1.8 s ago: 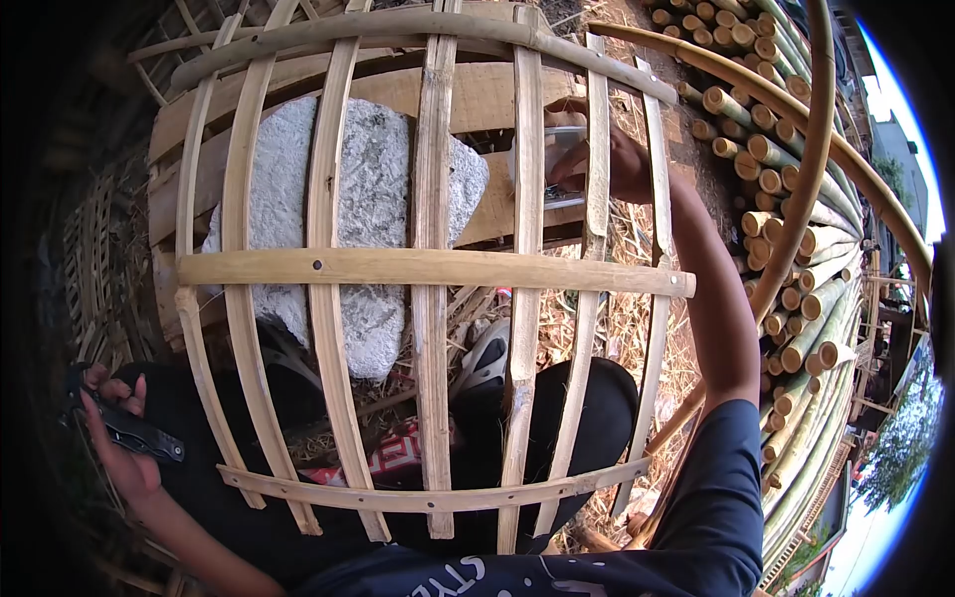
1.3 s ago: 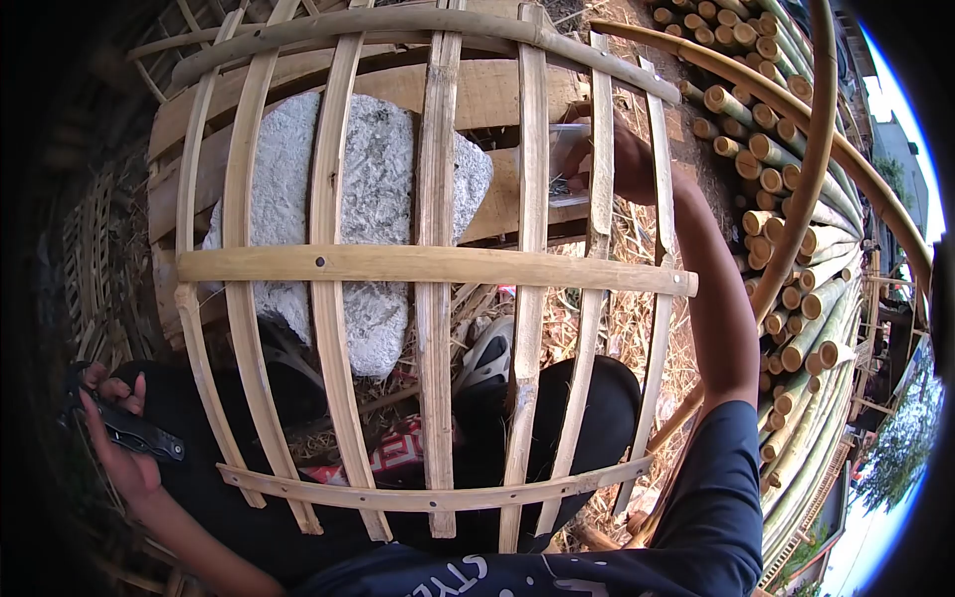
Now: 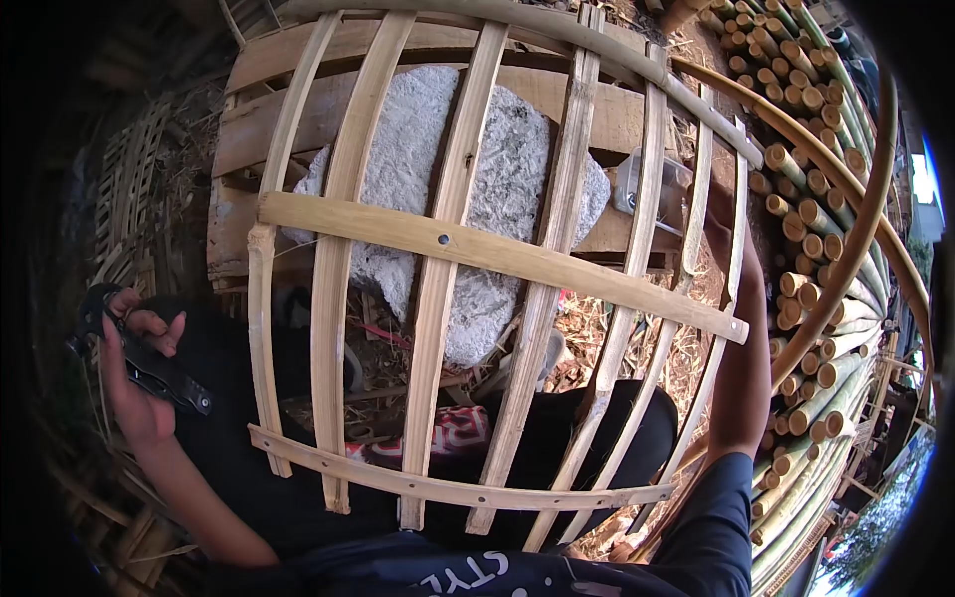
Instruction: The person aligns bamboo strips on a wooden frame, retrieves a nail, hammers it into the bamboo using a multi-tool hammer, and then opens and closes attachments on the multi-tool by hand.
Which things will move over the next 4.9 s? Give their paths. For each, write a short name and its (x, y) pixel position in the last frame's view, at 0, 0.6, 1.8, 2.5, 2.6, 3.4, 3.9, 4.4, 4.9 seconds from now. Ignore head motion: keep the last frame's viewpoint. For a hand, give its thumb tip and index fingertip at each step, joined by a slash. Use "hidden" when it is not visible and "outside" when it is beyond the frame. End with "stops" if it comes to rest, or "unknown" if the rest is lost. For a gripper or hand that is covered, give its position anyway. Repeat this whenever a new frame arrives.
bamboo lattice frame: (549, 267) (549, 267) (532, 248) (547, 260) (547, 259) (557, 270) (549, 267) (553, 270) (452, 250)
right hand: (694, 195)/(690, 180) (711, 202)/(701, 193) (715, 312)/(716, 301) (711, 244)/(702, 236) (711, 239)/(701, 231) (685, 189)/(692, 216) (681, 171)/(676, 189) (685, 180)/(679, 187) (725, 354)/(721, 339)

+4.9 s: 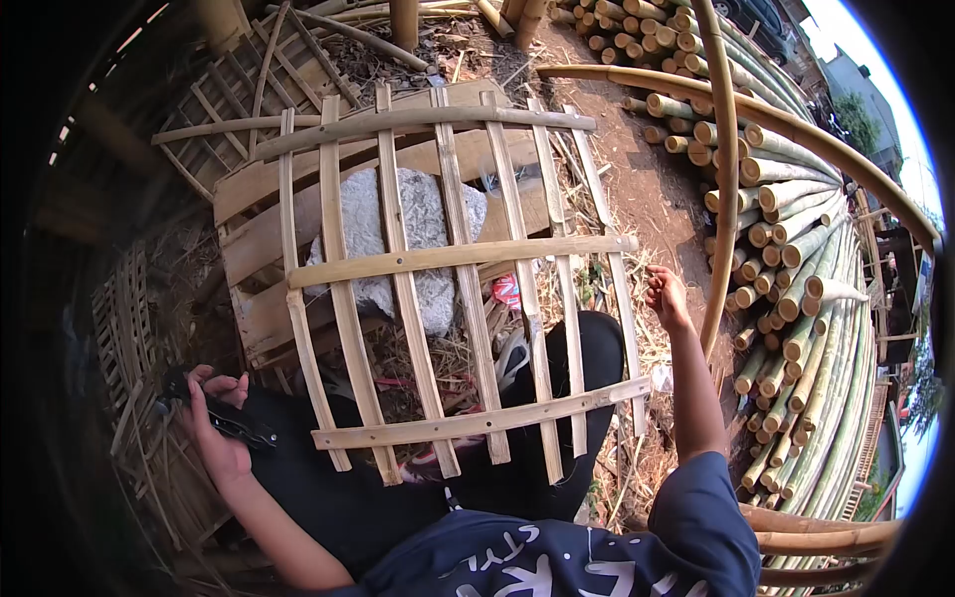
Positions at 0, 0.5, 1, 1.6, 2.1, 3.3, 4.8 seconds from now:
black multi-tool hammer: (221, 412) (220, 423) (237, 439) (377, 475) (419, 467) (493, 406) (564, 401)
small metal nail: hidden hidden (718, 383) (541, 518) hidden (470, 471) (486, 454)
left hand: (188, 380)/(204, 366) (193, 384)/(210, 374) (207, 400)/(221, 387) (335, 424)/(378, 431) (392, 435)/(435, 443) (229, 427)/(213, 396) (484, 472)/(482, 444)
right hand: (657, 274)/(648, 266) (673, 364)/(665, 363) (723, 389)/(717, 377) (548, 500)/(541, 505) (461, 518)/(458, 513) (473, 475)/(477, 471) (538, 455)/(528, 416)

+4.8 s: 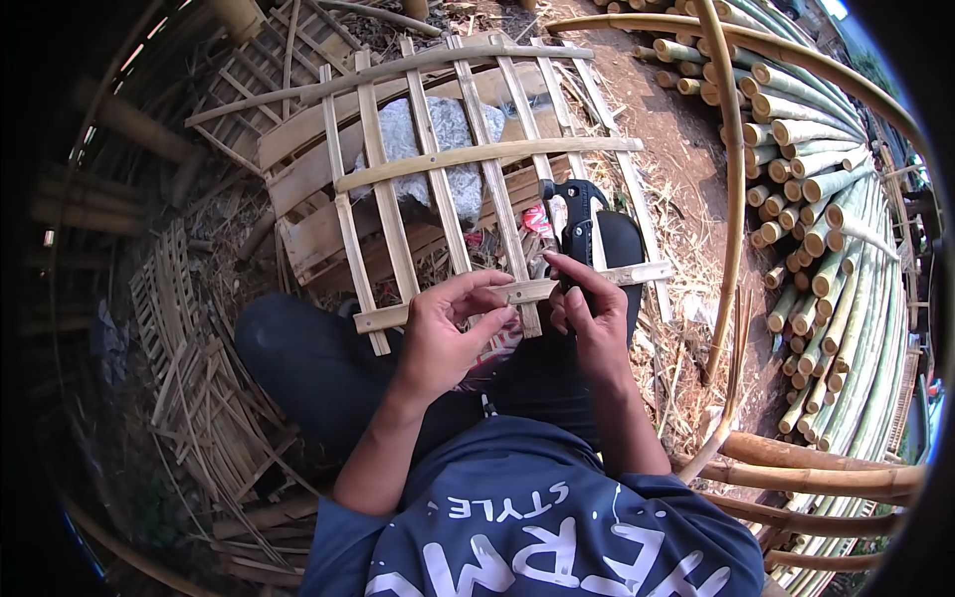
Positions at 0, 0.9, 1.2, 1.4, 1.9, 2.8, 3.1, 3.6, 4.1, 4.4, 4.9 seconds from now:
black multi-tool hammer: (577, 239) (658, 263) (655, 260) (646, 257) (640, 258) (620, 235) (615, 235) stops
bamboo lattice frame: (437, 161) (487, 151) stops
small metal nail: (512, 294) (489, 137) stops
left hand: (511, 314)/(508, 285) (485, 140)/(482, 131) (486, 142)/(483, 132) (486, 143)/(484, 133) (487, 145)/(484, 130) (486, 145)/(482, 139) (487, 145)/(479, 140) (489, 143)/(479, 139) (487, 144)/(481, 140) (491, 143)/(486, 135) (492, 144)/(478, 139)
right hand: (560, 291)/(548, 260) (644, 306)/(634, 282) (641, 300)/(636, 275) (634, 300)/(631, 272) (631, 289)/(643, 270) (614, 267)/(649, 223) stops

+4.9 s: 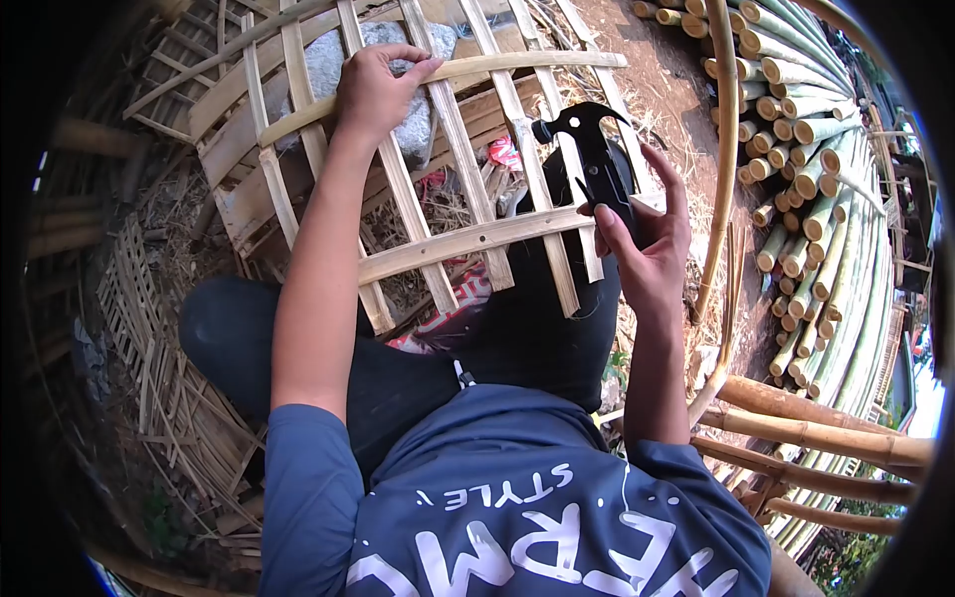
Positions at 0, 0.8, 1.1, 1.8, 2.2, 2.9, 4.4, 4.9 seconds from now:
black multi-tool hammer: (601, 169) (599, 165) (618, 163) (524, 41) (521, 62) (474, 68) (477, 52) (494, 43)
right hand: (597, 209)/(642, 151) (600, 201)/(609, 165) (623, 194)/(610, 177) (529, 84)/(543, 39) (526, 101)/(536, 59) (496, 96)/(501, 51) (490, 89)/(500, 38) (486, 89)/(500, 39)

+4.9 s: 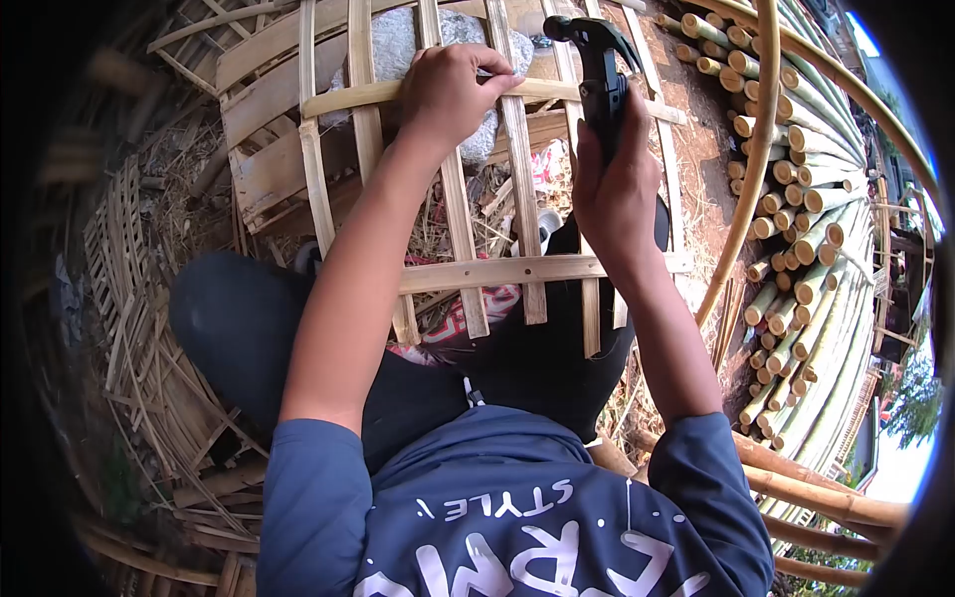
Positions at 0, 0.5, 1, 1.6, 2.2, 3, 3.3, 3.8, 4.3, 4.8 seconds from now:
black multi-tool hammer: (601, 82) (555, 92) (635, 74) (572, 84) (583, 72) (587, 76) (588, 72) (589, 83) (587, 101) (594, 108)
left hand: (514, 78)/(500, 69) (518, 81)/(500, 73) (517, 89)/(510, 55) (449, 26)/outside stops
right hand: (579, 126)/(608, 80) (572, 133)/(597, 85) (624, 119)/(653, 78) (582, 126)/(592, 79) (573, 116)/(591, 62) (575, 121)/(590, 69) (583, 112)/(608, 66) (587, 118)/(602, 73) (625, 102)/(570, 111) (632, 116)/(585, 113)

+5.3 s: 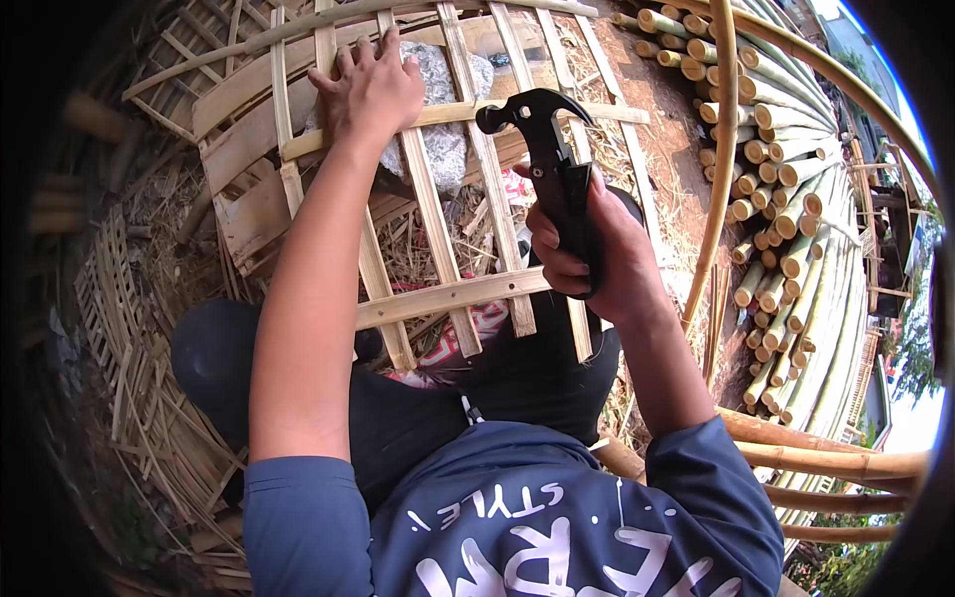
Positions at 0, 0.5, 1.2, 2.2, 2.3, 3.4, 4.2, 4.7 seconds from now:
black multi-tool hammer: (560, 176) (573, 178) (584, 180) (568, 198) (568, 198) (543, 203) (525, 222) (538, 248)
right hand: (599, 168)/(543, 187) (609, 171)/(534, 178) (612, 173)/(549, 196) (597, 175)/(509, 196) (596, 175)/(508, 196) (574, 179)/(481, 197) (571, 186)/(466, 216) (587, 217)/(476, 243)

